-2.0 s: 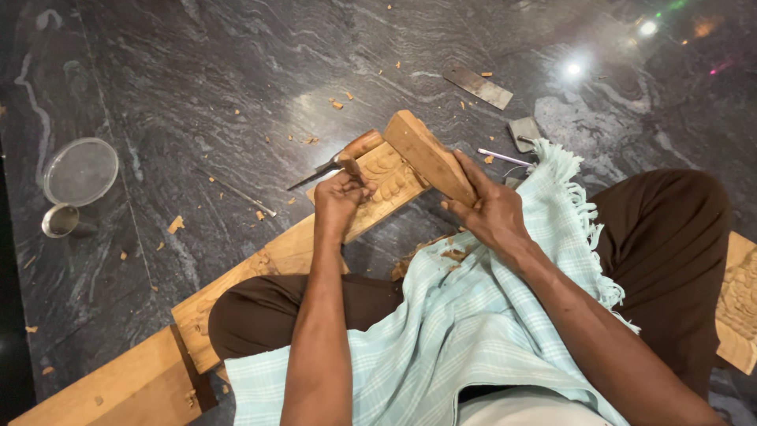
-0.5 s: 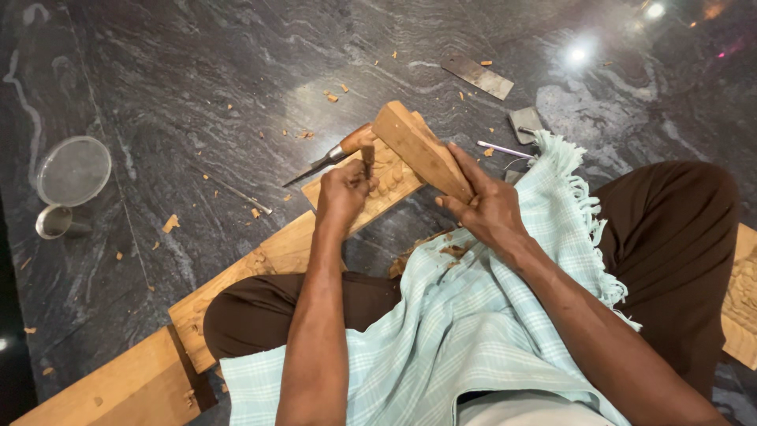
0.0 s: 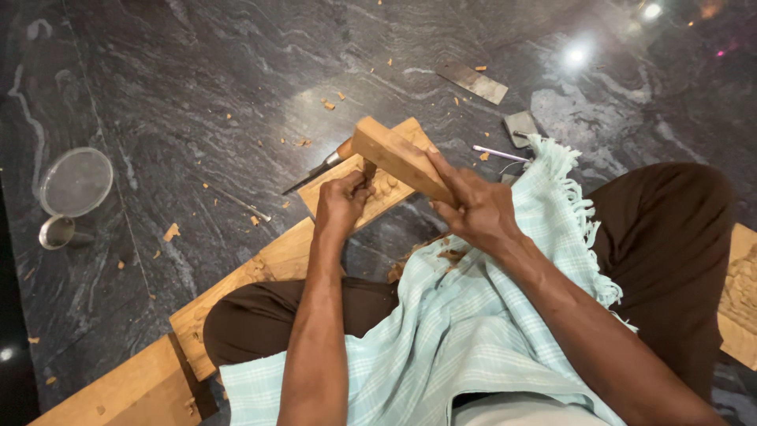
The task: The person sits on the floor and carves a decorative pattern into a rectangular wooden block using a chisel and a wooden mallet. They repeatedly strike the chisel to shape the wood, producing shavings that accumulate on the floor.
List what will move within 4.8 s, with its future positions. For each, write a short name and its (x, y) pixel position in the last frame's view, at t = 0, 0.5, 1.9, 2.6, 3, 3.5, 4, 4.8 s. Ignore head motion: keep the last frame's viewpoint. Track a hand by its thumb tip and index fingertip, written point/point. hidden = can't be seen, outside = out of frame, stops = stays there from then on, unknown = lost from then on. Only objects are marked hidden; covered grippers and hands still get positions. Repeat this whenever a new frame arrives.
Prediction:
wooden mallet: (405, 160) (422, 155) (398, 128) (429, 136) (419, 145) (416, 147) (391, 145) (417, 141)
small dark-handled carving chisel: (368, 175) (351, 162) (359, 165) (338, 159) (351, 161) (357, 165) (361, 167) (347, 163)
left hand: (367, 190)/(366, 184) (356, 184)/(362, 168) (359, 187)/(366, 181) (350, 181)/(352, 166) (354, 186)/(361, 174) (354, 189)/(365, 178) (359, 189)/(364, 187) (351, 183)/(358, 174)
right hand: (437, 208)/(434, 153) (439, 207)/(452, 148) (420, 187)/(430, 122) (440, 190)/(459, 128) (435, 198)/(451, 137) (429, 199)/(444, 138) (430, 190)/(420, 135) (434, 196)/(450, 134)

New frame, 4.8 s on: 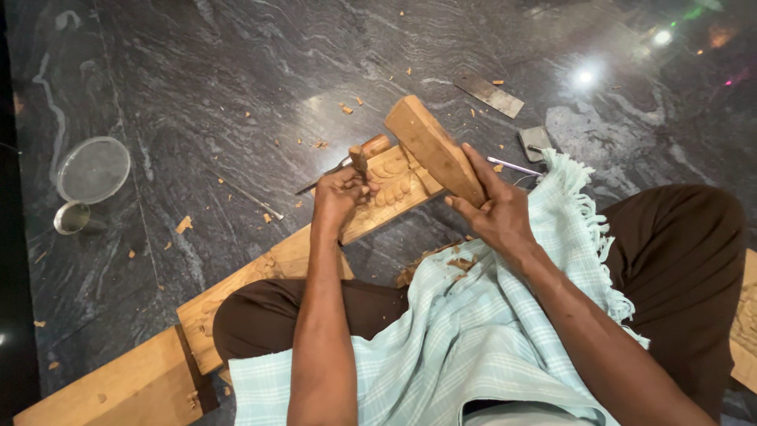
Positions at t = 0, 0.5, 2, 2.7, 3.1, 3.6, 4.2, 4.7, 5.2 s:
wooden mallet: (435, 150) (431, 150) (408, 159) (434, 154) (430, 158) (431, 159) (429, 161) (412, 156) (411, 145)
small dark-handled carving chisel: (361, 167) (367, 169) (384, 180) (365, 167) (366, 164) (369, 166) (371, 168) (378, 169) (381, 171)
left hand: (364, 187)/(371, 178) (367, 189)/(375, 185) (368, 201)/(379, 200) (367, 191)/(372, 185) (368, 188)/(373, 182) (369, 189)/(375, 185) (371, 189)/(376, 185) (363, 195)/(376, 188) (361, 195)/(385, 156)
right hand: (448, 205)/(468, 145) (446, 206)/(466, 144) (436, 206)/(436, 151) (443, 204)/(466, 146) (442, 209)/(462, 150) (443, 211)/(462, 153) (440, 211)/(460, 154) (441, 204)/(441, 147) (434, 197)/(441, 136)

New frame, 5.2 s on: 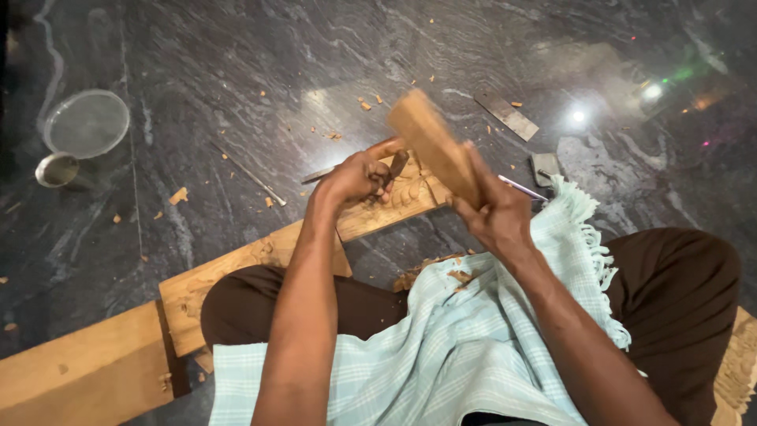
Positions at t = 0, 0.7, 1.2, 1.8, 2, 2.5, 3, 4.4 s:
wooden mallet: (436, 148) (460, 165) (446, 164) (426, 166) (427, 166) (417, 166) (419, 165) (431, 162)
small dark-handled carving chisel: (395, 169) (375, 167) (382, 175) (381, 179) (380, 178) (384, 181) stops
left hand: (371, 190)/(402, 155) (372, 189)/(380, 181) (374, 190)/(385, 185) (374, 194)/(387, 187) (373, 194)/(386, 184) (377, 195)/(386, 185) (376, 198)/(388, 191) (385, 196)/(387, 185)
right hand: (450, 202)/(470, 144) (465, 215)/(493, 168) (453, 216)/(480, 162) (438, 218)/(463, 162) (437, 219)/(464, 162) (440, 216)/(454, 163) (447, 215)/(453, 163) (447, 215)/(468, 162)

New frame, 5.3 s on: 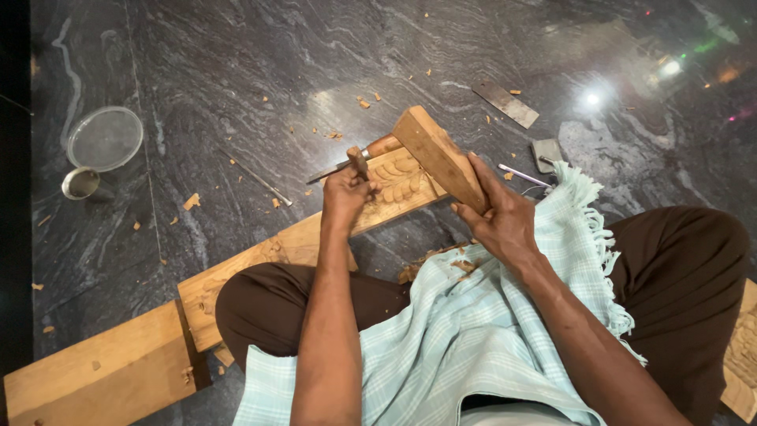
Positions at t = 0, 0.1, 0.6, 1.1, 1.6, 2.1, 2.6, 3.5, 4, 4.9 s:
wooden mallet: (440, 159) (440, 159) (438, 160) (435, 141) (412, 131) (412, 142) (427, 140) (416, 124) (414, 131) (402, 136)
small dark-handled carving chisel: (360, 167) (361, 165) (368, 162) (373, 162) (375, 163) (372, 167) (363, 162) (372, 165) stops
right hand: (453, 211)/(473, 154) (453, 211)/(473, 155) (453, 212)/(472, 155) (448, 200)/(472, 139) (434, 180)/(437, 122) (442, 187)/(438, 135) (441, 193)/(457, 134) (435, 180)/(452, 118) (432, 187)/(447, 124) (422, 190)/(431, 129)

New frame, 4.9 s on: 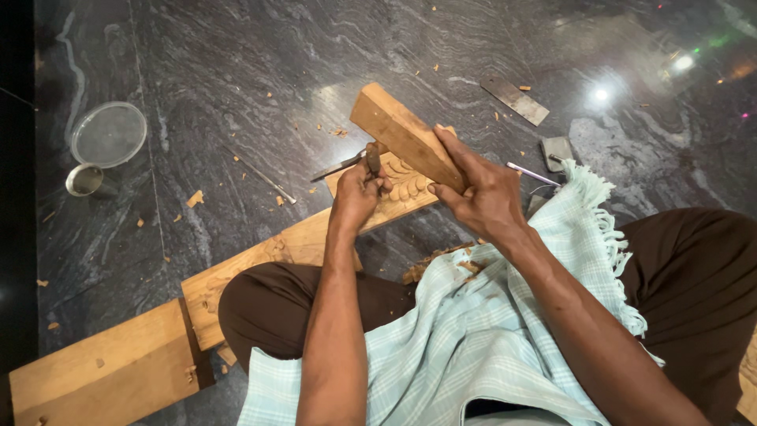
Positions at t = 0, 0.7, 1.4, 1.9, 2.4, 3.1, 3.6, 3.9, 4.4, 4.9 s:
wooden mallet: (408, 136) (403, 141) (407, 125) (410, 127) (439, 131) (435, 151) (431, 154) (431, 156) (430, 142) (436, 146)
small dark-handled carving chisel: (374, 163) (378, 167) (381, 164) (383, 166) (352, 155) (373, 163) (376, 164) (378, 163) (387, 161) (391, 167)
left hand: (379, 178)/(386, 172) (380, 181)/(384, 176) (379, 182)/(384, 180) (381, 183)/(385, 182) (354, 174)/(361, 168) (376, 182)/(384, 173) (376, 180)/(386, 172) (381, 181)/(388, 176) (384, 179)/(390, 176) (385, 183)/(395, 179)
right hand: (428, 191)/(438, 129) (441, 185)/(427, 132) (433, 178)/(438, 116) (435, 179)/(440, 122) (456, 186)/(473, 126) (453, 202)/(465, 144) (451, 206)/(463, 148) (445, 207)/(459, 149) (446, 198)/(464, 136) (447, 200)/(466, 140)

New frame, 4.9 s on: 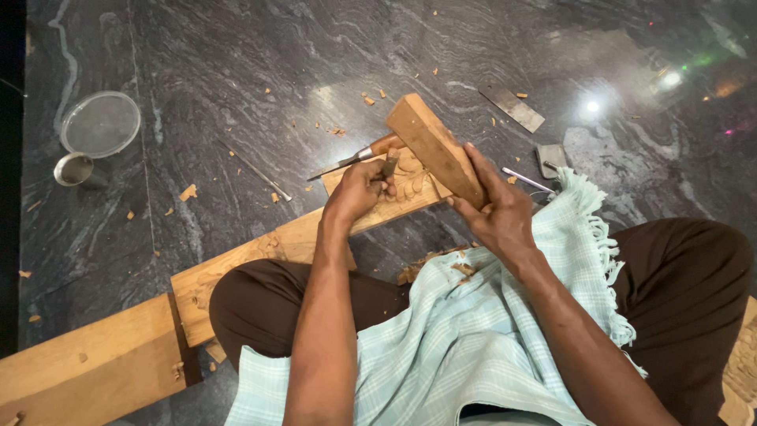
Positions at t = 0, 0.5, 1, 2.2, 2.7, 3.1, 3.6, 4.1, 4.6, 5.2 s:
wooden mallet: (436, 149) (437, 148) (446, 148) (437, 153) (441, 142) (430, 131) (423, 139) (449, 140) (442, 152) (432, 150)
small dark-handled carving chisel: (389, 168) (390, 175) (368, 151) (380, 157) (386, 160) (389, 157) (389, 160) (360, 149) (370, 160) (372, 162)
left hand: (382, 184)/(392, 180) (381, 187)/(393, 186) (373, 168)/(381, 168) (379, 177)/(387, 174) (376, 177)/(389, 176) (376, 178)/(389, 178) (380, 177)/(388, 180) (366, 164)/(374, 160) (372, 175)/(381, 172) (372, 177)/(381, 175)
right hand: (446, 204)/(467, 145) (448, 202)/(470, 145) (454, 201)/(481, 145) (449, 206)/(472, 149) (448, 197)/(474, 137) (448, 186)/(459, 129) (448, 187)/(452, 131) (460, 192)/(481, 134) (453, 202)/(472, 147) (447, 204)/(466, 144)

